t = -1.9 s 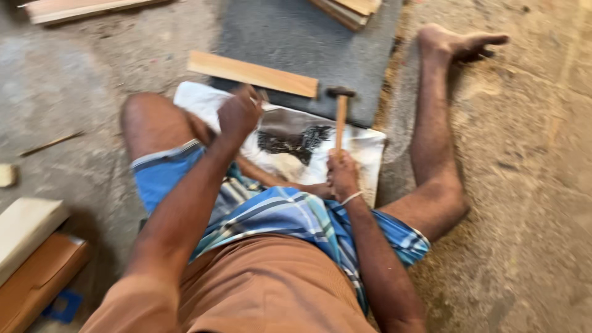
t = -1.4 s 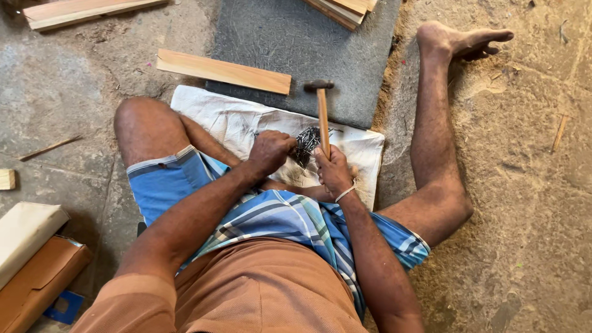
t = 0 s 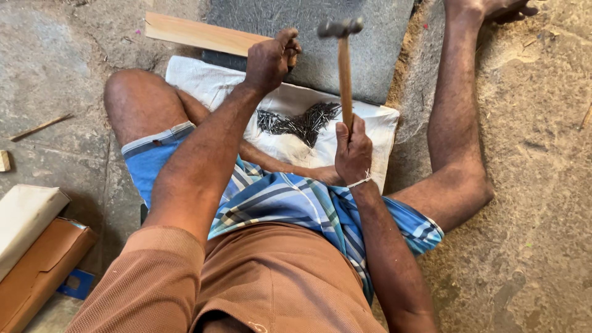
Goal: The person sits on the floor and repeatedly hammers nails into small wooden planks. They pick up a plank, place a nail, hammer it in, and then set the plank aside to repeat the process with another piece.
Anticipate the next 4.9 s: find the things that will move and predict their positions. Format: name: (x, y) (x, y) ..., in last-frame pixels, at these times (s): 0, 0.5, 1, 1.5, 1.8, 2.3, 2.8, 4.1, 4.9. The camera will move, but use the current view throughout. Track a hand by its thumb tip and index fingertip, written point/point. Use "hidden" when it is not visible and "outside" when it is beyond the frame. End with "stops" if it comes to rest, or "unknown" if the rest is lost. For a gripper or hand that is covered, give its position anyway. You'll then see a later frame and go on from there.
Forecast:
small hammer with wooden handle: (345, 79) (354, 77) (357, 81) (368, 94) (359, 90) (356, 87) (352, 102) (356, 98) (343, 86)
light tan wooden plank: (218, 39) (214, 35) (211, 44) outside outside stops
reddish streaked wooden plank: outside outside outside outside outside outside (258, 48) (240, 37) (236, 36)
left hand: (292, 44)/(296, 31) (280, 48)/(288, 25) (273, 62)/(280, 38) outside outside (286, 4)/(279, 10) (285, 101)/(288, 96) (307, 40)/(315, 28) (305, 45)/(307, 29)
right hand: (339, 121)/(345, 118) (343, 126)/(352, 118) (349, 127)/(348, 133) (349, 129)/(351, 138) (341, 124)/(343, 131) (340, 123)/(342, 129) (348, 133)/(343, 140) (339, 131)/(341, 138) (346, 125)/(356, 124)

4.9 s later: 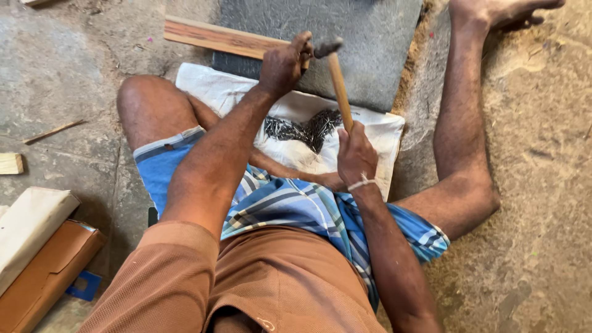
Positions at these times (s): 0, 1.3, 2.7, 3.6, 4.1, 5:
small hammer with wooden handle: (339, 91) (364, 112) (353, 113) (344, 116) (345, 105) (336, 87)
reddish streaked wooden plank: (237, 42) (262, 48) (246, 62) (237, 64) (227, 61) (223, 53)
left hand: (304, 51)/(305, 35) (201, 8)/(185, 7) (303, 135)/(311, 127) (280, 70)/(285, 68) (304, 70)/(306, 50) (287, 67)/(299, 48)
right hand: (343, 128)/(352, 128) (350, 144)/(349, 147) (341, 143)/(341, 150) (335, 144)/(335, 152) (341, 141)/(344, 146) (341, 133)/(347, 129)

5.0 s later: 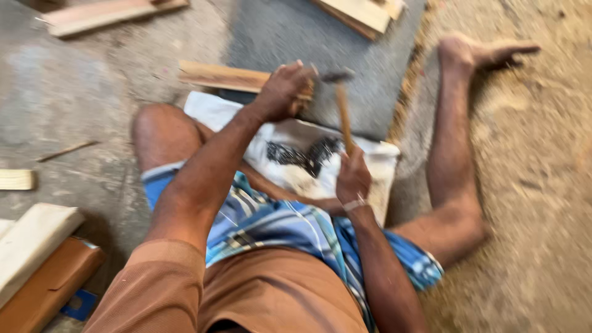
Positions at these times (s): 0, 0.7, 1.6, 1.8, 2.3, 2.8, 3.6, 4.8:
small hammer with wooden handle: (344, 113) (372, 128) (367, 136) (352, 139) (358, 141) (361, 149) (361, 136) (385, 158)
pale cream wooden plank: (356, 11) outside (284, 89) (266, 94) (266, 94) (266, 94) (258, 89) (263, 104)
left hand: (300, 94)/(312, 78) (323, 18)/outside (287, 113)/(293, 99) (321, 160)/(324, 155) (312, 171)/(315, 169) (312, 165)/(321, 157) (325, 99)/(325, 83) (330, 111)/(336, 99)
right hand: (347, 155)/(353, 152) (353, 151)/(354, 158) (352, 162)/(353, 171) (341, 168)/(343, 174) (343, 165)/(346, 173) (346, 174)/(347, 179) (353, 166)/(352, 174) (373, 182)/(373, 183)

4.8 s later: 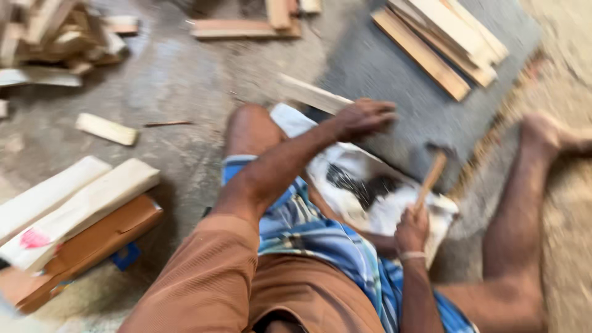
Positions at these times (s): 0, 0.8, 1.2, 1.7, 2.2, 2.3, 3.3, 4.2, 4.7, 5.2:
small hammer with wooden handle: (429, 181) (411, 168) (408, 168) (405, 163) (406, 159) (408, 158) (402, 143) (428, 154) (424, 155) (397, 164)
pale cream wooden plank: (328, 102) (335, 107) (335, 107) (335, 107) (342, 97) (341, 94) (338, 88) hidden hidden hidden
orange-brown wooden plank: (420, 54) (420, 54) (420, 54) (420, 54) hidden hidden hidden hidden (372, 91) (333, 98)
left hand: (387, 123)/(396, 113) (360, 154)/(365, 151) (360, 181)/(367, 180) (360, 150)/(368, 148) (381, 116)/(391, 105) (384, 120)/(391, 107) (373, 110)/(385, 85) unknown
right hand: (412, 202)/(411, 203) (394, 192)/(392, 199) (392, 188)/(389, 196) (386, 188)/(385, 194) (390, 184)/(384, 191) (392, 183)/(389, 192) (392, 180)/(403, 178) (402, 175)/(399, 180) (400, 177)/(398, 183) (378, 189)/(378, 196)

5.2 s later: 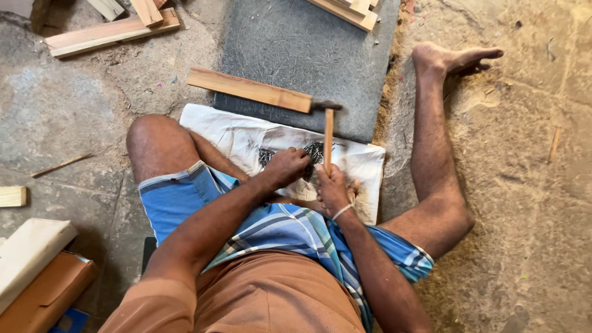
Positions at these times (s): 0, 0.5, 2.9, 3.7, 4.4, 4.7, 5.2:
small hammer with wooden handle: (328, 139) (337, 138) (346, 138) (339, 139) (339, 128) (340, 118) (367, 110)
orange-brown wooden plank: (250, 90) (250, 90) hidden (245, 88) (241, 81) stops
right hand: (318, 167)/(320, 174) (325, 164)/(328, 171) (335, 163)/(334, 169) (330, 164)/(330, 171) (331, 157)/(332, 167) (335, 153)/(340, 156) (352, 151)/(359, 146)

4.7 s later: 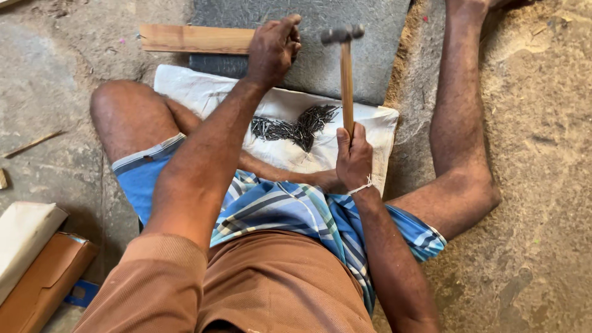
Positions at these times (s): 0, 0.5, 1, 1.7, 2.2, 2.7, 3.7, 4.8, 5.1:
small hammer with wooden handle: (347, 83) (381, 74) (360, 73) (328, 85) (368, 87) (364, 70) (363, 90) (351, 102) (350, 101)
orange-brown wooden plank: (217, 40) (220, 37) (221, 41) (221, 42) outside outside hidden hidden hidden
whitish wooden plank: hidden hidden hidden hidden hidden outside (241, 51) (227, 49) (227, 49)
small stack of wooden planks: hidden hidden hidden hidden hidden outside (287, 30) stops
left hand: (301, 43)/(302, 22) (292, 43)/(293, 13) (288, 62)/(292, 26) (277, 63)/(278, 45) outside outside (268, 66)/(274, 59) (293, 88)/(290, 81) (291, 51)/(295, 38)
right hand: (340, 126)/(346, 129) (361, 126)/(369, 118) (353, 117)/(350, 123) (331, 122)/(333, 132) (356, 122)/(352, 132) (346, 101)/(343, 112) (347, 122)/(348, 123) (337, 131)/(338, 137) (337, 130)/(337, 137)

